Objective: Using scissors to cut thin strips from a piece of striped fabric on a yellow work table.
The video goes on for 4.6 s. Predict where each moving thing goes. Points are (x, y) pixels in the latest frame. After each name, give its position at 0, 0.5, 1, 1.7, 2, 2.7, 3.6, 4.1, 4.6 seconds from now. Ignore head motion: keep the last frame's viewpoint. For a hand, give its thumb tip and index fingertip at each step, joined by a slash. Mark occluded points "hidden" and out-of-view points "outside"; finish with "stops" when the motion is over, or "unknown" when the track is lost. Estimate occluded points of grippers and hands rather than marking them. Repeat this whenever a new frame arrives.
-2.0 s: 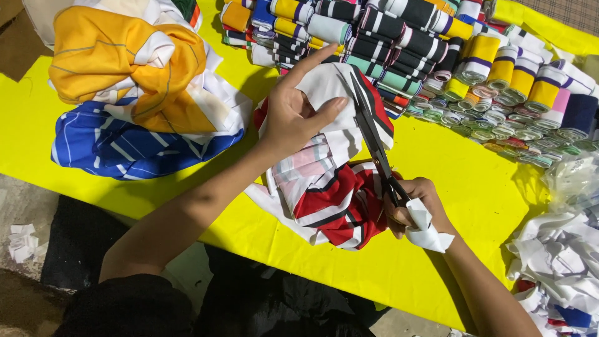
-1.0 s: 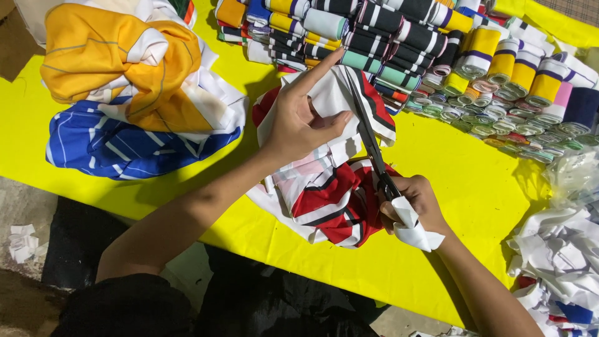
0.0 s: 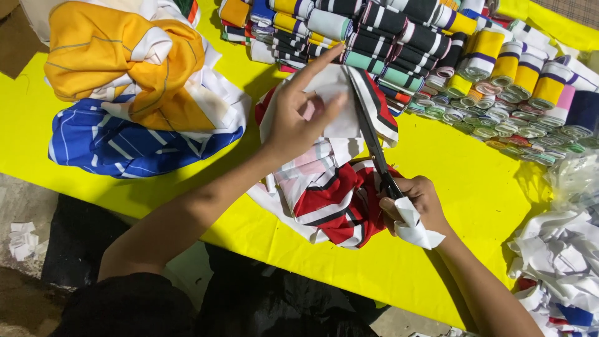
left hand: (343, 98)/(340, 51) (342, 91)/(329, 42) (350, 109)/(341, 50) (351, 112)/(340, 50) (351, 112)/(340, 49) (352, 114)/(338, 50) (341, 94)/(325, 40) (349, 114)/(348, 60) (352, 115)/(344, 50)
right hand: (379, 198)/(384, 213) (385, 207)/(389, 214) (392, 213)/(389, 218) (379, 205)/(376, 210) (377, 203)/(376, 210) (375, 201)/(393, 214) (379, 202)/(394, 219) (389, 209)/(393, 221) (379, 204)/(387, 216)

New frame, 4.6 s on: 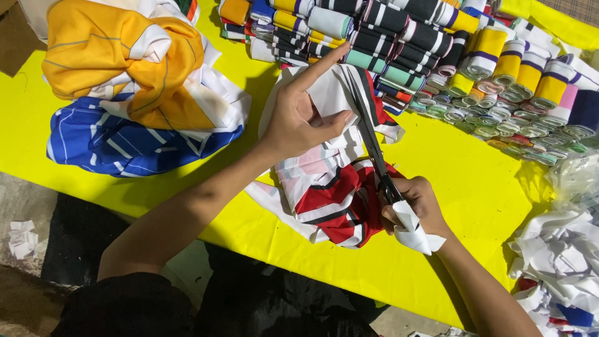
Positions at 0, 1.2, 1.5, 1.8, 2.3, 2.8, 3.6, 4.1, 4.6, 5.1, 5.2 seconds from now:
left hand: (353, 114)/(346, 48) (344, 94)/(336, 43) (343, 94)/(332, 40) (349, 108)/(343, 47) (350, 114)/(346, 47) (350, 115)/(346, 49) (345, 95)/(331, 39) (352, 110)/(340, 48) (353, 113)/(341, 50) (352, 113)/(340, 49) (348, 104)/(338, 46)

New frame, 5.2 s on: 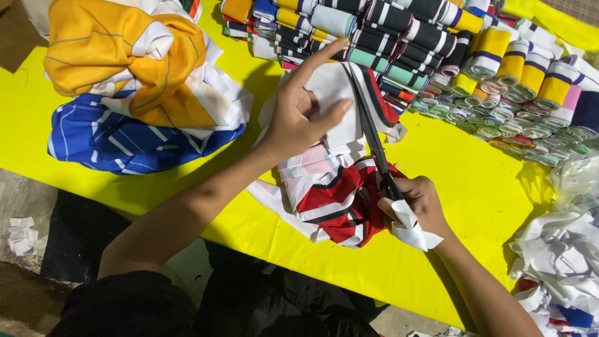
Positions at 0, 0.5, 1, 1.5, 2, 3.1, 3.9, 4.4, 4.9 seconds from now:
left hand: (350, 104)/(341, 45) (346, 99)/(342, 43) (350, 111)/(351, 51) (349, 111)/(351, 51) (350, 111)/(349, 45) (347, 99)/(333, 34) (349, 113)/(348, 45) (349, 113)/(347, 46) (344, 90)/(332, 37)
right hand: (377, 197)/(388, 213) (386, 207)/(389, 217) (387, 207)/(386, 217) (377, 205)/(378, 209) (376, 202)/(387, 215) (388, 207)/(395, 220) (380, 203)/(385, 214) stops

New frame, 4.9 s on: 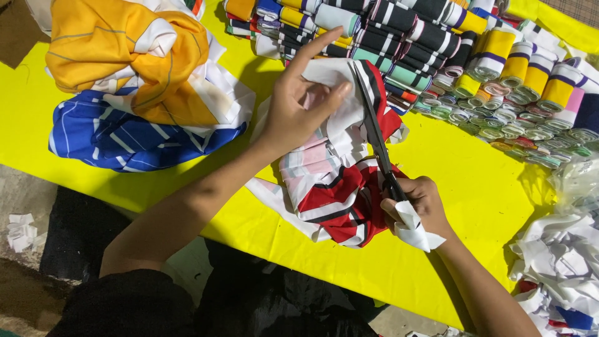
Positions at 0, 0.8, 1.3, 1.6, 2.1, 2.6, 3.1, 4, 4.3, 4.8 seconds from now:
left hand: (349, 89)/(338, 36) (355, 111)/(352, 43) (354, 112)/(352, 43) (354, 111)/(352, 43) (345, 81)/(335, 30) (357, 109)/(350, 45) (358, 110)/(349, 45) (357, 112)/(350, 45) (342, 82)/(340, 34) (354, 112)/(356, 47)
right hand: (380, 199)/(395, 215) (392, 208)/(395, 220) (379, 201)/(393, 214) (379, 200)/(394, 215) (380, 199)/(394, 216) (392, 208)/(394, 219) (382, 203)/(389, 214) (378, 198)/(390, 214) (380, 200)/(392, 216) (391, 204)/(394, 217)

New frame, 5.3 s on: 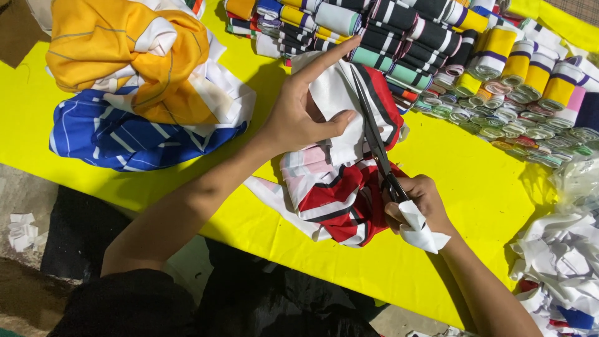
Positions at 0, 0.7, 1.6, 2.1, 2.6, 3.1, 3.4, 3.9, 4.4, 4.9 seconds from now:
left hand: (352, 113)/(357, 41) (350, 113)/(357, 42) (349, 90)/(347, 43) (359, 111)/(352, 48) (360, 115)/(353, 49) (360, 116)/(352, 49) (360, 116)/(354, 48) (355, 99)/(349, 38) (355, 112)/(357, 45) (350, 88)/(349, 42)
right hand: (384, 200)/(390, 214) (378, 197)/(391, 216) (383, 199)/(391, 217) (398, 209)/(397, 221) (381, 201)/(398, 220) (383, 196)/(392, 218) (384, 195)/(391, 217) (383, 198)/(394, 218) (395, 209)/(398, 220) (387, 206)/(398, 220)

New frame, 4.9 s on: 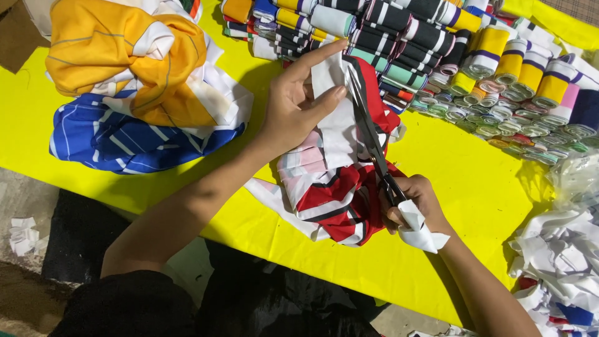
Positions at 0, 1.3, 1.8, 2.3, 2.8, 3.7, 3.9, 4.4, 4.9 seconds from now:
left hand: (345, 90)/(342, 44) (354, 114)/(352, 55) (354, 115)/(353, 54) (353, 115)/(352, 54) (352, 115)/(351, 54) (351, 107)/(348, 53) (353, 110)/(350, 49) (356, 115)/(353, 51) (354, 116)/(351, 50)
right hand: (383, 205)/(395, 220) (383, 205)/(386, 216) (378, 205)/(382, 211) (378, 200)/(389, 217) (374, 198)/(387, 216) (381, 204)/(395, 219) (390, 209)/(393, 217) (390, 209)/(393, 218) (381, 201)/(386, 217)

